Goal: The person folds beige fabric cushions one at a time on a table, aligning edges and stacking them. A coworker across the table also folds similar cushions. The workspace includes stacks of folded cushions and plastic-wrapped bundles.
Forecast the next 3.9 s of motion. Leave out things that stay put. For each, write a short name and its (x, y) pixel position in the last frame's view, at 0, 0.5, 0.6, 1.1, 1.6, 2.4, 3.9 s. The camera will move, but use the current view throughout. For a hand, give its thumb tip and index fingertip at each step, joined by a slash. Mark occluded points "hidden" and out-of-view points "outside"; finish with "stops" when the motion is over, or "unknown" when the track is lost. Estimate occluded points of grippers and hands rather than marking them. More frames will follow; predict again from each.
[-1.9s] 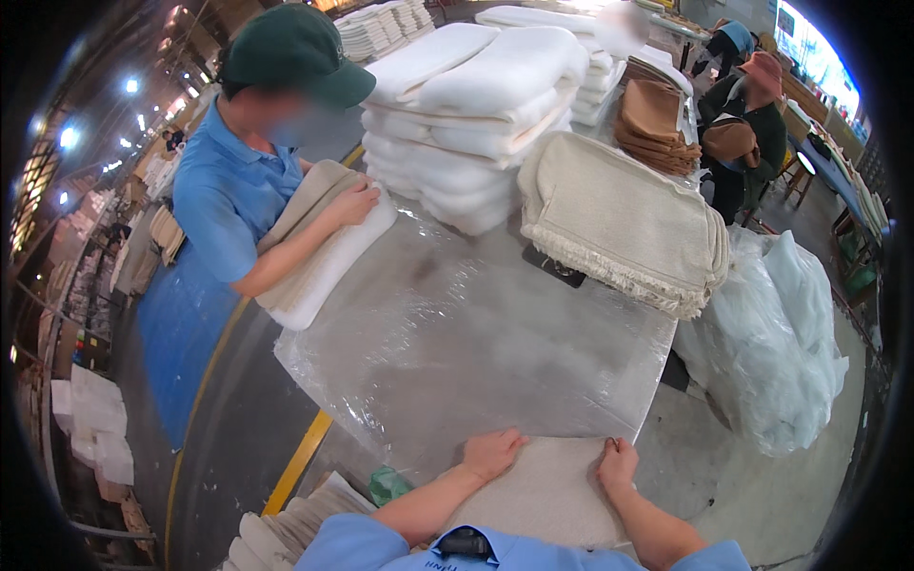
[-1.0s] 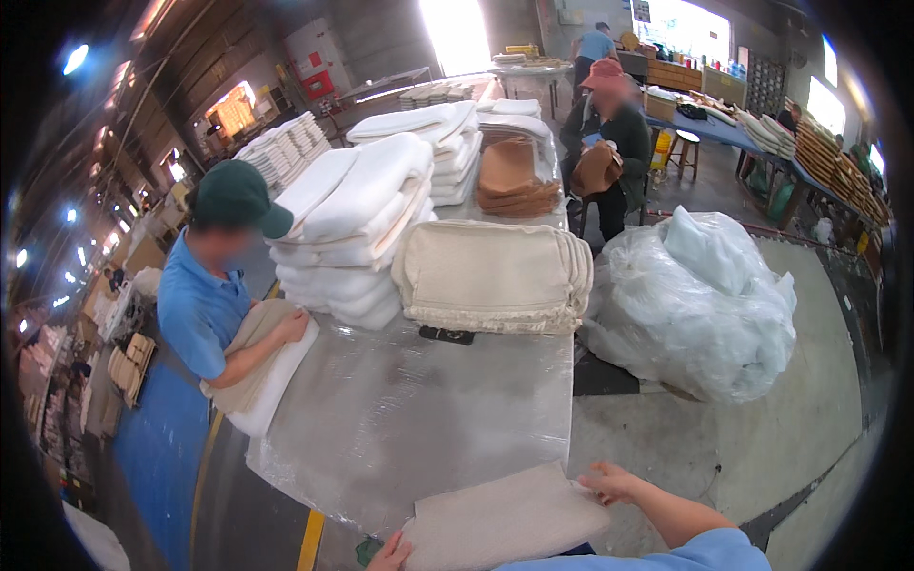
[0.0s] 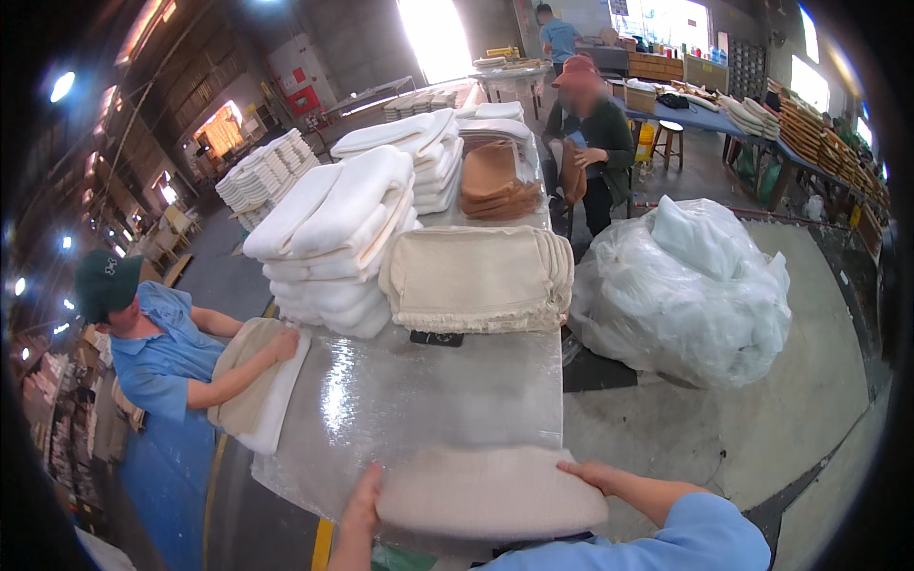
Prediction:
beige fabric cushion: (490, 494) (471, 414) (475, 429) (498, 520) (515, 533) (512, 533) (483, 464)
left hand: (375, 471)/(391, 476) (460, 460)/(432, 427) (449, 489)/(427, 448) outside/(490, 530) (492, 517)/(479, 509) (478, 486)/(473, 493) (446, 527)/(460, 523)
right hand: (548, 461)/(551, 476) (515, 493)/(518, 492) (547, 481)/(547, 479) (558, 476)/(555, 469) (528, 469)/(524, 458) (503, 467)/(509, 464) (515, 360)/(505, 369)

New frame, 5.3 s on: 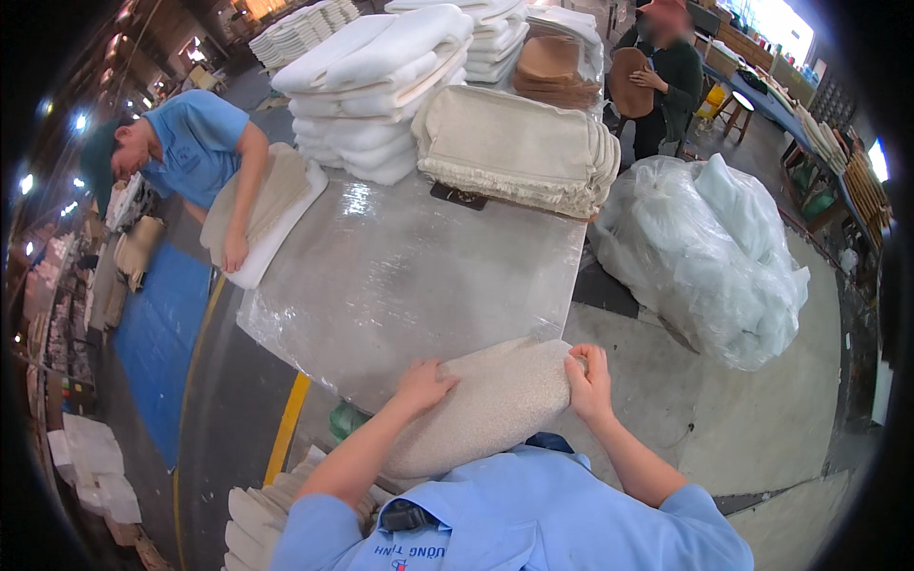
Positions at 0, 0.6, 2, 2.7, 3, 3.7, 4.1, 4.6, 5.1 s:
beige fabric cushion: (483, 405) (478, 417) (482, 410) (480, 396) (480, 404) (477, 406) (483, 403) (463, 329) (482, 322)
left hand: (453, 380)/(437, 364) (457, 364)/(445, 367) (433, 376)/(420, 387) (458, 418)/(457, 403) (467, 413)/(457, 394) (458, 401)/(454, 386) (409, 399)/(393, 382) (410, 416)/(415, 413) (405, 382)/(405, 376)
right hand: (569, 362)/(574, 355) (482, 362)/(486, 360) (493, 350)/(494, 348) (477, 410)/(475, 389) (475, 409)/(475, 390) (499, 395)/(495, 379) (567, 344)/(573, 335) (538, 240)/(546, 220) (576, 307)/(594, 287)

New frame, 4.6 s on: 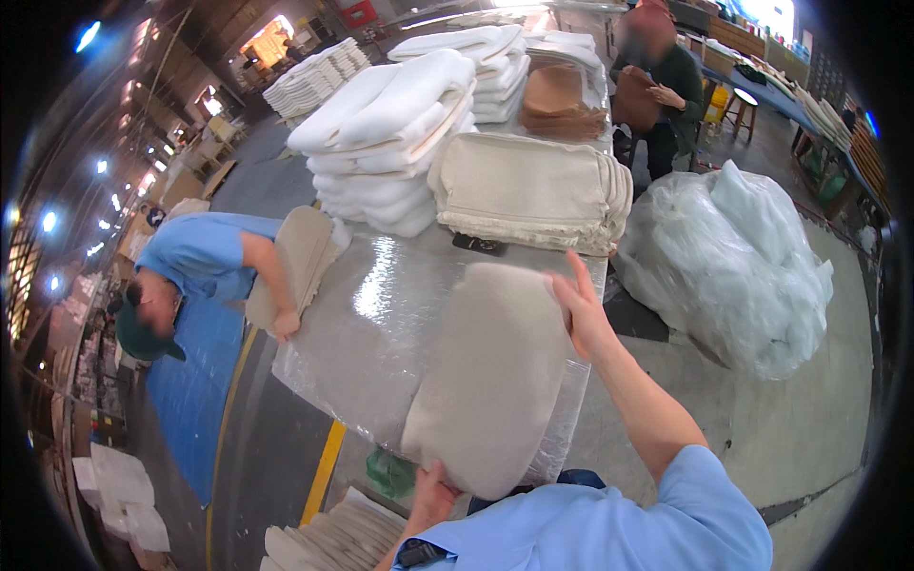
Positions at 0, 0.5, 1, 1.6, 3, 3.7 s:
beige fabric cushion: (490, 377) (509, 367) (509, 374) (506, 389) (510, 393) (522, 392)
left hand: (443, 460)/(449, 457) (437, 428)/(437, 422) (449, 308)/(432, 300) (467, 397)/(444, 372) (484, 452)/(487, 419) (500, 446)/(513, 420)
right hand: (555, 286)/(563, 263) (601, 343)/(617, 321) (570, 427)/(576, 422) (506, 346)/(508, 316) (423, 491)/(387, 462) (502, 459)/(496, 441)

